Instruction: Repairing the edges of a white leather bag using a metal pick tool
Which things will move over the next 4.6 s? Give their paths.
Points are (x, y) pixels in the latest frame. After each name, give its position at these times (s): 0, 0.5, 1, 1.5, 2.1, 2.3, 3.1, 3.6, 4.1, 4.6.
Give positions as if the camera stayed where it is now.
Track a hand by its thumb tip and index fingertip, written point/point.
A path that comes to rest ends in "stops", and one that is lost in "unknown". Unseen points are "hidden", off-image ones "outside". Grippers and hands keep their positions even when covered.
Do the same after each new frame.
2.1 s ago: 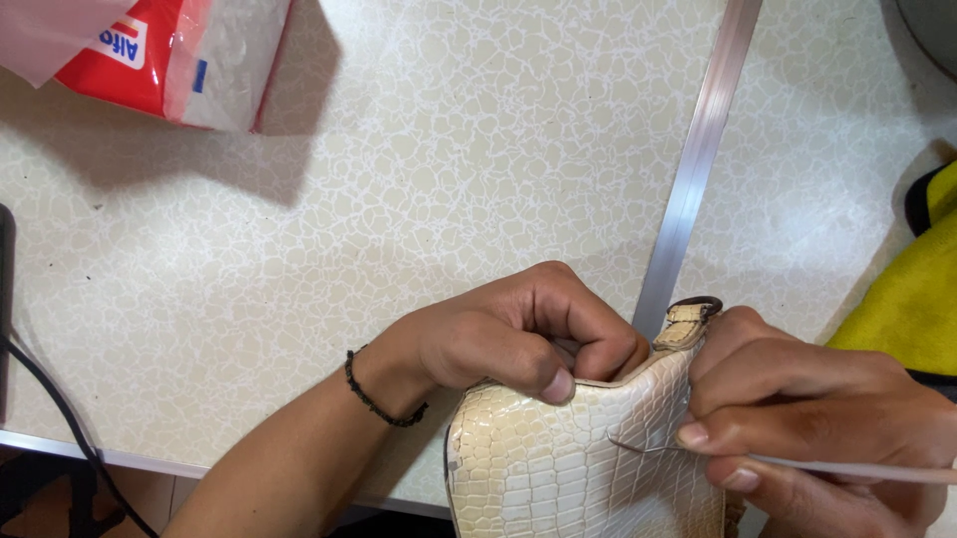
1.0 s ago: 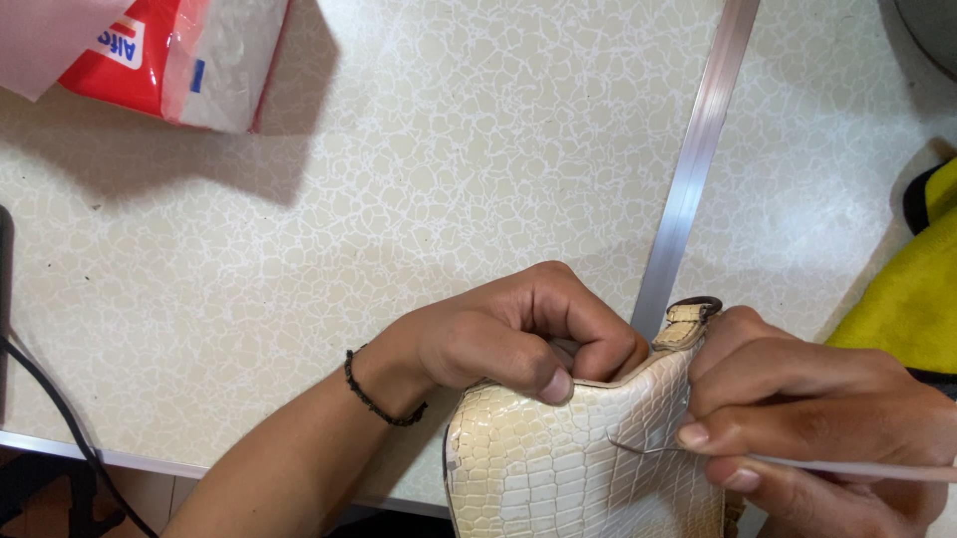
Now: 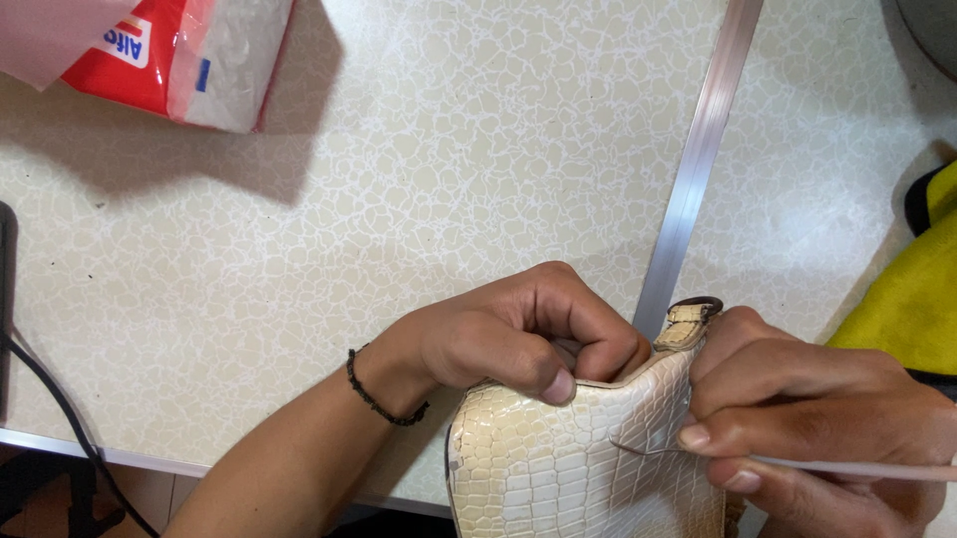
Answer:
cream-white crocodile-pattern leather bag: (588, 465) (588, 464) (578, 461) (582, 465) (585, 462) (586, 465) (593, 457) (569, 416) (546, 434) (544, 435)
metal pick tool with white handle: (837, 468) (838, 468) (771, 504) (778, 486) (770, 477) (780, 476) (863, 492) (823, 483) (652, 465) (648, 461)
left hand: (564, 399)/(542, 375) (560, 397)/(540, 370) (577, 383)/(545, 360) (573, 383)/(542, 358) (580, 377)/(546, 355) (574, 381)/(545, 357) (577, 439)/(552, 405) (560, 350)/(548, 343) (558, 364)/(536, 360) (561, 366)/(535, 357)
right hand: (726, 479)/(688, 441) (727, 475)/(691, 441) (640, 410)/(702, 395) (627, 399)/(689, 362) (635, 382)/(695, 367) (638, 413)/(697, 378) (770, 447)/(815, 455) (725, 473)/(777, 469) (684, 496)/(706, 492) (710, 496)/(693, 476)

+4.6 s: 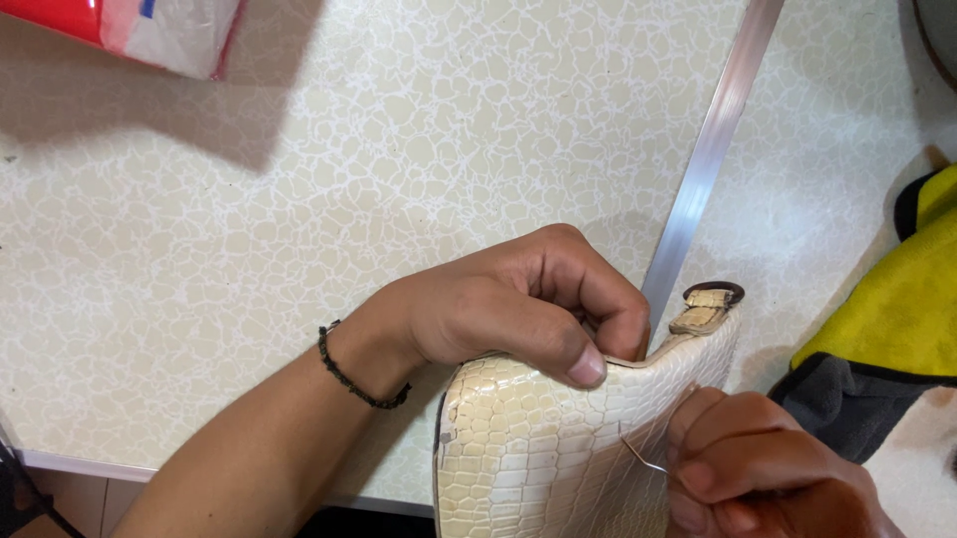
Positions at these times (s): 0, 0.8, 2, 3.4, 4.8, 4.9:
right hand: (726, 507)/(705, 485) (728, 509)/(700, 479) (723, 514)/(699, 488) (703, 511)/(707, 496) (715, 517)/(703, 492) (714, 512)/(699, 488)

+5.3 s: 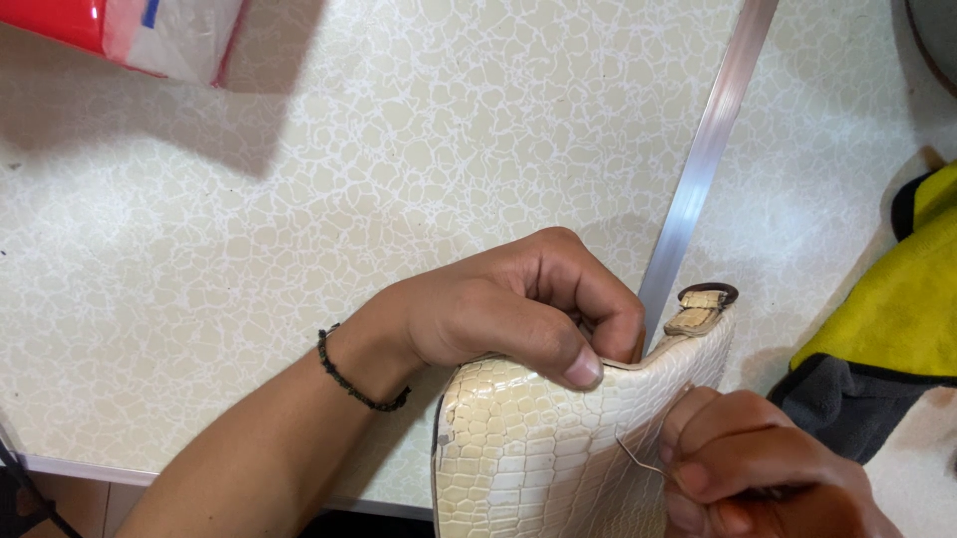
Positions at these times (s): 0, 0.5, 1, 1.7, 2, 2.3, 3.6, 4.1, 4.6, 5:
metal pick tool with white handle: (653, 469) (655, 470) (654, 470) (655, 467) (654, 466) (740, 516) (726, 510) (726, 510) (699, 525) (694, 530)
right hand: (715, 513)/(699, 490) (724, 509)/(692, 482) (728, 513)/(710, 501) (715, 511)/(698, 486) (721, 507)/(697, 482) outside/(730, 516) (737, 500)/(696, 471) (746, 505)/(687, 467) (651, 498)/(669, 465) (655, 493)/(662, 454)

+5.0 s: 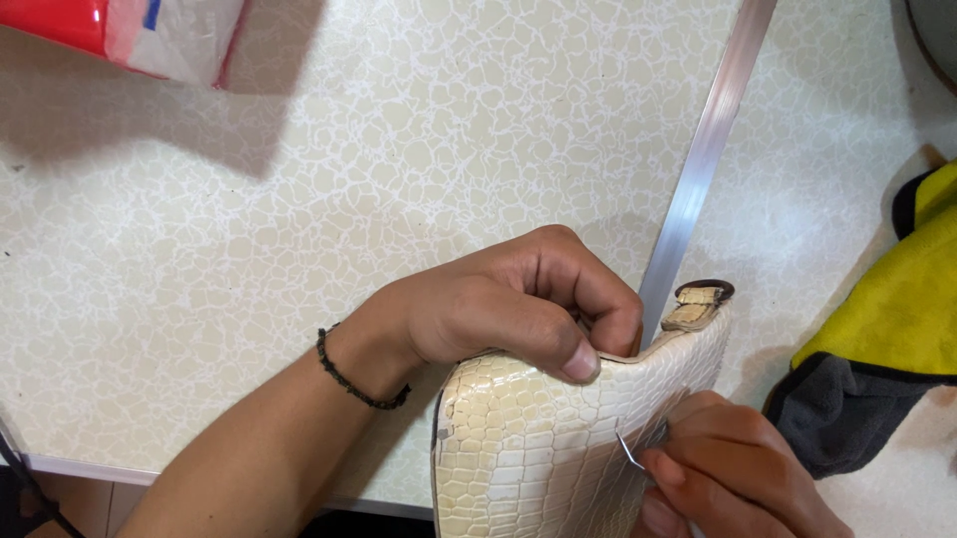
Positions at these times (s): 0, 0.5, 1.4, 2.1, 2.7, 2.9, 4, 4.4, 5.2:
metal pick tool with white handle: (692, 526) (691, 525) (687, 527) (686, 526) (691, 526) (691, 527) (693, 527) (698, 527) (719, 523)
right hand: (654, 490)/(660, 451) (650, 491)/(659, 450) (646, 493)/(652, 454) (649, 491)/(652, 454) (649, 489)/(650, 449) (648, 495)/(652, 452) (651, 493)/(654, 454) (657, 477)/(658, 446) (682, 489)/(672, 448)

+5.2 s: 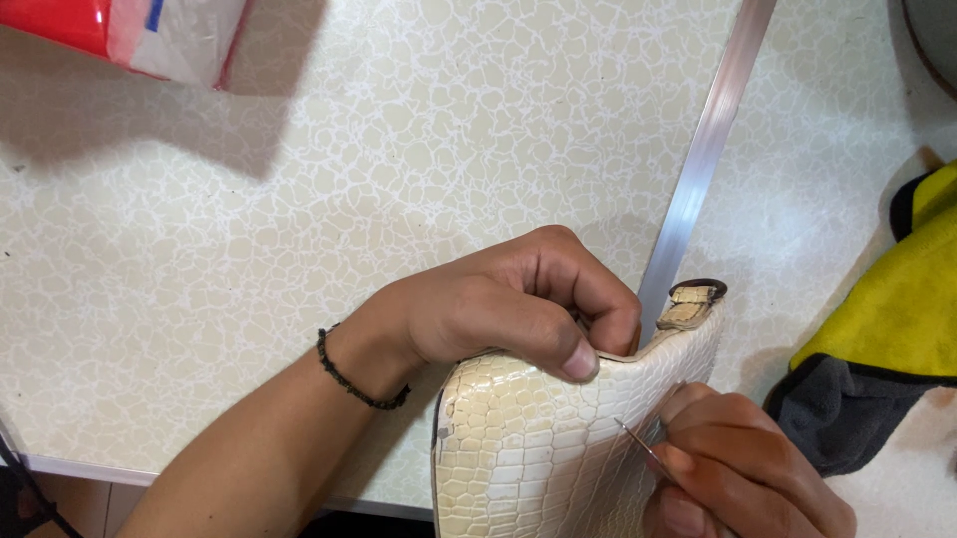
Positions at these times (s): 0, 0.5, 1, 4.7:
cream-white crocodile-pattern leather bag: (564, 448) (562, 447) (563, 447) (558, 421)
metal pick tool with white handle: (718, 523) (721, 526) (723, 525) outside
right hand: (681, 490)/(671, 449) (682, 492)/(667, 449) (681, 490)/(669, 447) (627, 483)/(715, 432)

